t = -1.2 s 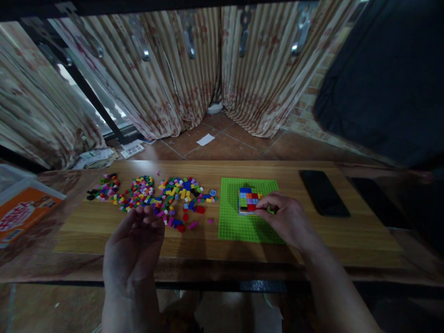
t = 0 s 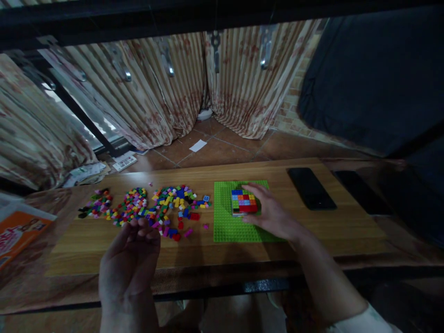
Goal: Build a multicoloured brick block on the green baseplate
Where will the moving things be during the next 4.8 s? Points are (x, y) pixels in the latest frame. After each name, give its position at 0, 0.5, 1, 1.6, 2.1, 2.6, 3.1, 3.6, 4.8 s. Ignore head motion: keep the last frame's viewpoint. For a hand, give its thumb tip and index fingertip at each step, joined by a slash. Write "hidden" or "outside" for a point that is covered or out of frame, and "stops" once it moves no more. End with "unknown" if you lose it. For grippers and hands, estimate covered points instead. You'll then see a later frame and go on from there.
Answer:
green baseplate with multicoloured brick block: (248, 211) (255, 212) (251, 213) (255, 222) (255, 219) (252, 218) stops
small red brick: (243, 209) (243, 200) (244, 206) (245, 214) (246, 209) stops
light blue square brick: (206, 198) (206, 198) (206, 198) (206, 198) (206, 198) (206, 198) (206, 198) (201, 192) (242, 195)
left hand: (132, 227)/(130, 224) (130, 229)/(127, 226) (131, 228)/(128, 226) (130, 228)/(129, 226) (131, 228)/(131, 227) (125, 230)/(124, 230) (113, 235)/(109, 235) (110, 236)/(108, 235) (240, 209)/(241, 195)
right hand: (245, 215)/(242, 187) (241, 209)/(250, 185) (250, 220)/(243, 189) (251, 224)/(249, 199) (250, 219)/(250, 195) (239, 212)/(240, 190) (214, 195)/(207, 190) (203, 195)/(200, 195) (245, 197)/(240, 193)

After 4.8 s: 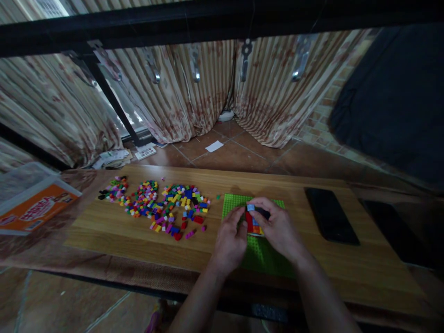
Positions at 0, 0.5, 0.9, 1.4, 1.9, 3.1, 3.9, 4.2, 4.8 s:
left hand: (245, 222)/(249, 207) (247, 225)/(250, 210) (250, 230)/(250, 212) (252, 232)/(249, 212) stops
right hand: (253, 211)/(248, 205) (254, 212)/(249, 206) (255, 212)/(252, 207) (254, 209)/(251, 207) (253, 209)/(250, 207) (252, 209)/(248, 208) (257, 206)/(252, 203) (252, 205)/(248, 207) (265, 204)/(263, 198)

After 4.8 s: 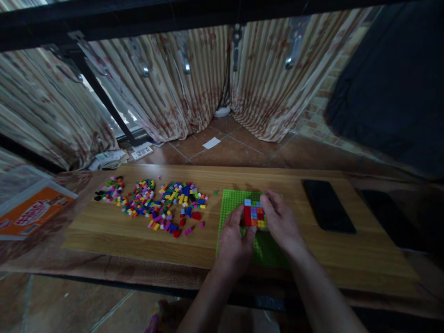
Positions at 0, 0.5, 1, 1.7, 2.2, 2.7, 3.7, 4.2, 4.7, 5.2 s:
red rectangular brick: (196, 216) (196, 216) (196, 216) (196, 216) (196, 216) (197, 217) (233, 221) (238, 221) stops
left hand: (253, 226)/(244, 204) (251, 225)/(243, 205) (249, 226)/(239, 204) (250, 230)/(240, 207) (187, 220)/(197, 210) (193, 222)/(200, 217) (229, 217)/(231, 228) (231, 217)/(234, 227) (237, 220)/(238, 226) (236, 220)/(237, 225)
right hand: (262, 197)/(260, 192) (267, 200)/(258, 205) (260, 204)/(258, 200) (259, 207)/(261, 203) (265, 200)/(268, 198) (263, 201)/(266, 199) (236, 226)/(228, 216) (238, 225)/(236, 222) stops

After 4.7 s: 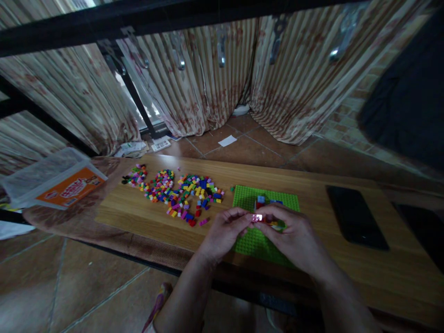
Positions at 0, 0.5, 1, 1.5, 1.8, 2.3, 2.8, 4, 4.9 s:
red rectangular brick: (257, 218) (257, 216) (255, 219) (278, 201) (276, 201) (270, 201) (270, 200) (268, 200) (266, 200)
left hand: (256, 216)/(256, 222) (255, 215)/(255, 222) (254, 213)/(252, 227) (251, 211)/(251, 220) stops
right hand: (256, 224)/(255, 222) (255, 222)/(255, 220) (256, 228)/(251, 212) (276, 208)/(277, 201) (276, 205)/(276, 199) (268, 206)/(271, 197) (274, 204)/(269, 197) (273, 191)/(267, 192) (265, 192)/(264, 205)

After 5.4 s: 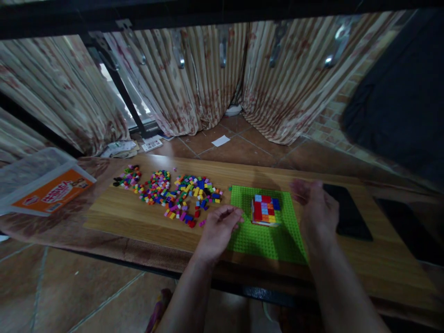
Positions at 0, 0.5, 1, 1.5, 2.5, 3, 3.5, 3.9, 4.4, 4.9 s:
long magenta brick: (203, 223) (203, 223) (203, 223) (201, 223) (284, 192) (274, 197) (272, 196) stops
left hand: (246, 210)/(245, 217) (183, 196)/(186, 197) (171, 199)/(171, 199) (164, 202)/(165, 199) (172, 201)/(174, 197) (182, 200)/(185, 196) (182, 200)/(185, 196) (182, 201)/(186, 197) (183, 201)/(186, 197) (186, 200)/(189, 197)
right hand: (317, 182)/(291, 185) (247, 212)/(239, 210) (210, 224)/(204, 223) (202, 224)/(197, 227) (284, 194)/(282, 193) (279, 198)/(271, 198) (277, 195)/(269, 198) (274, 194)/(266, 197) stops

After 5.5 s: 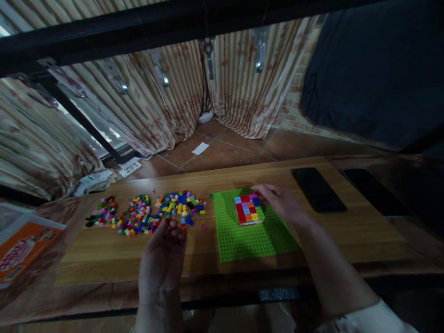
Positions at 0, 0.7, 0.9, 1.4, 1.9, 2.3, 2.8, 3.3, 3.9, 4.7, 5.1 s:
small magenta brick: (203, 228) (203, 228) (202, 228) (198, 229) (249, 199) (252, 201) stops
left hand: (167, 224)/(169, 220) (160, 224)/(162, 222) (159, 226)/(159, 223) (152, 229)/(153, 225) (155, 228)/(156, 223) (158, 227)/(159, 222) (158, 228)/(158, 222) (159, 227)/(159, 222) (156, 228)/(156, 222) (148, 230)/(147, 227) (136, 235)/(135, 233)
right hand: (258, 186)/(251, 191) (210, 223)/(205, 224) (205, 230)/(203, 230) (202, 229)/(200, 235) (249, 198)/(248, 196) (255, 199)/(252, 200) (251, 199)/(250, 199) (249, 200)/(250, 193) (264, 187)/(266, 182) (203, 219)/(198, 218) (199, 217)/(196, 214)

